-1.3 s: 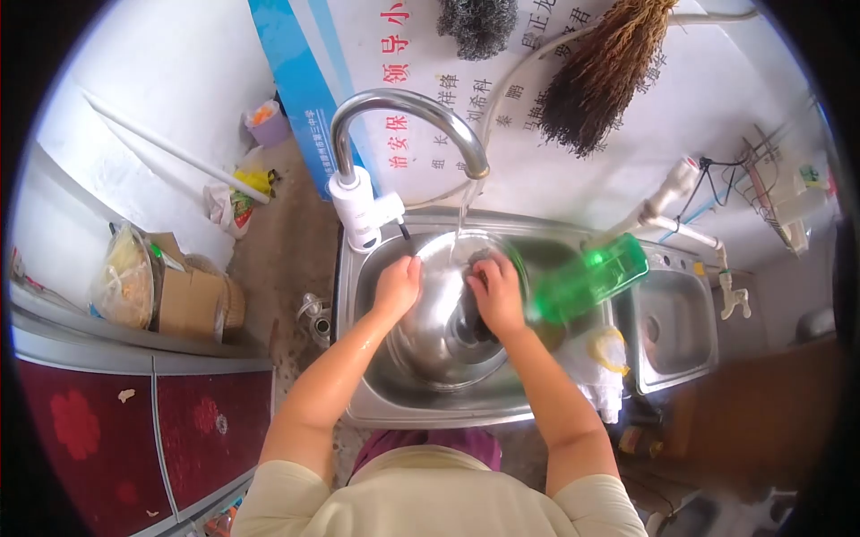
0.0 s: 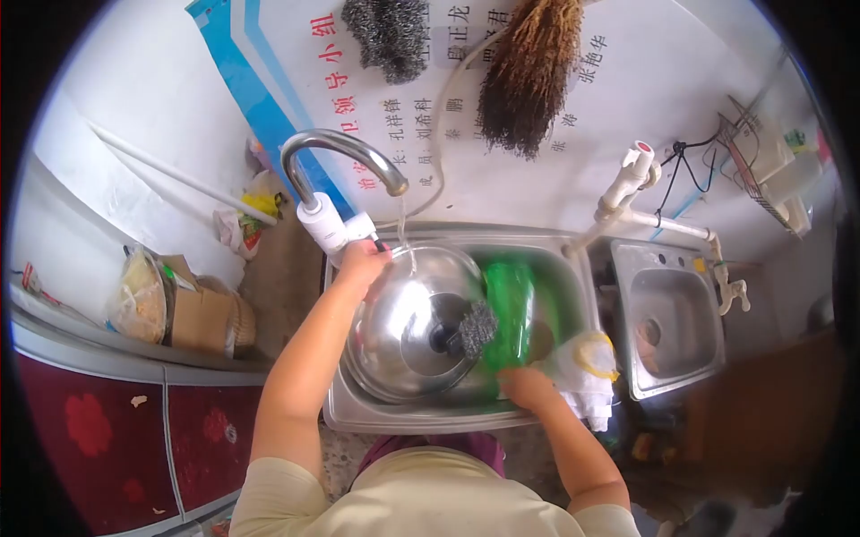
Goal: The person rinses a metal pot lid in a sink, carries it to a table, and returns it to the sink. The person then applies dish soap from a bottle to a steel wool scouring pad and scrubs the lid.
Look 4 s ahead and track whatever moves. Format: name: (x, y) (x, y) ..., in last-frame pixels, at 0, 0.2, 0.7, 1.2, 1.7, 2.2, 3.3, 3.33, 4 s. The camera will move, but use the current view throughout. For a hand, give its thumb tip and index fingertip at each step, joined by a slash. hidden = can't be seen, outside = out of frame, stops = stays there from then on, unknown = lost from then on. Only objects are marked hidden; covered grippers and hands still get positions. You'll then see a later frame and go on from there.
green dish soap bottle: (508, 317) (508, 317) (541, 349) (566, 373) (590, 407) (566, 439) (684, 349) (690, 343) (702, 301)
steel wool scouring pad: (474, 328) (474, 328) (435, 327) (455, 363) (478, 404) (478, 404) hidden hidden hidden
left hand: (391, 252)/(390, 250) (390, 243)/(390, 249) (433, 338)/(442, 327) (481, 387)/(483, 386) (497, 368)/(512, 345) (521, 375)/(526, 323) (670, 272)/(678, 266) (667, 270)/(676, 263) (735, 250)/(733, 241)
right hand: (504, 386)/(501, 375) (497, 390)/(487, 379) (496, 397)/(493, 393) (488, 391)/(490, 389) (510, 360)/(520, 348) (523, 336)/(533, 328) (628, 333)/(660, 281) (625, 336)/(660, 283) (670, 330)/(715, 283)

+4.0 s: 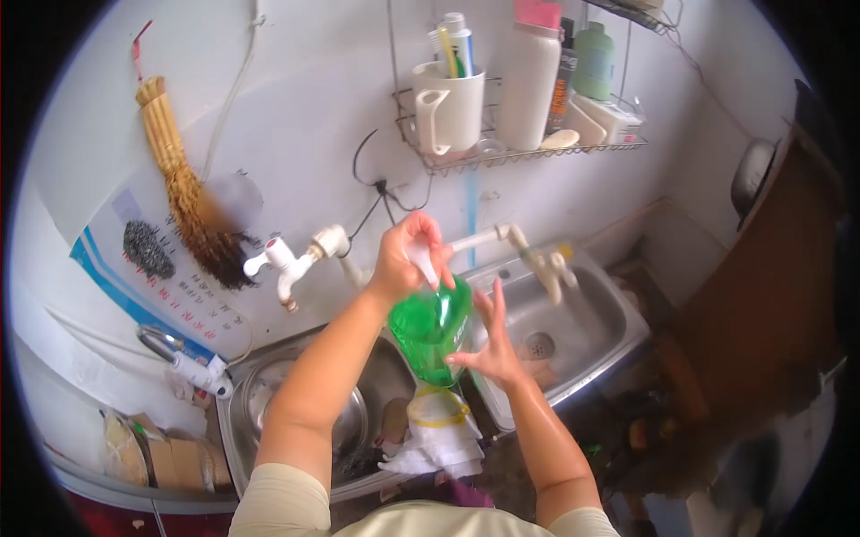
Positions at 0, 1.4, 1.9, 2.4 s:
green dish soap bottle: (430, 326) (492, 286) (495, 290) (490, 285)
left hand: (448, 247)/(433, 243) (506, 253)/(491, 235) (509, 254)/(498, 234) (503, 246)/(491, 230)
right hand: (444, 364)/(499, 283) (484, 320)/(529, 282) (484, 323)/(527, 281) (481, 315)/(516, 281)

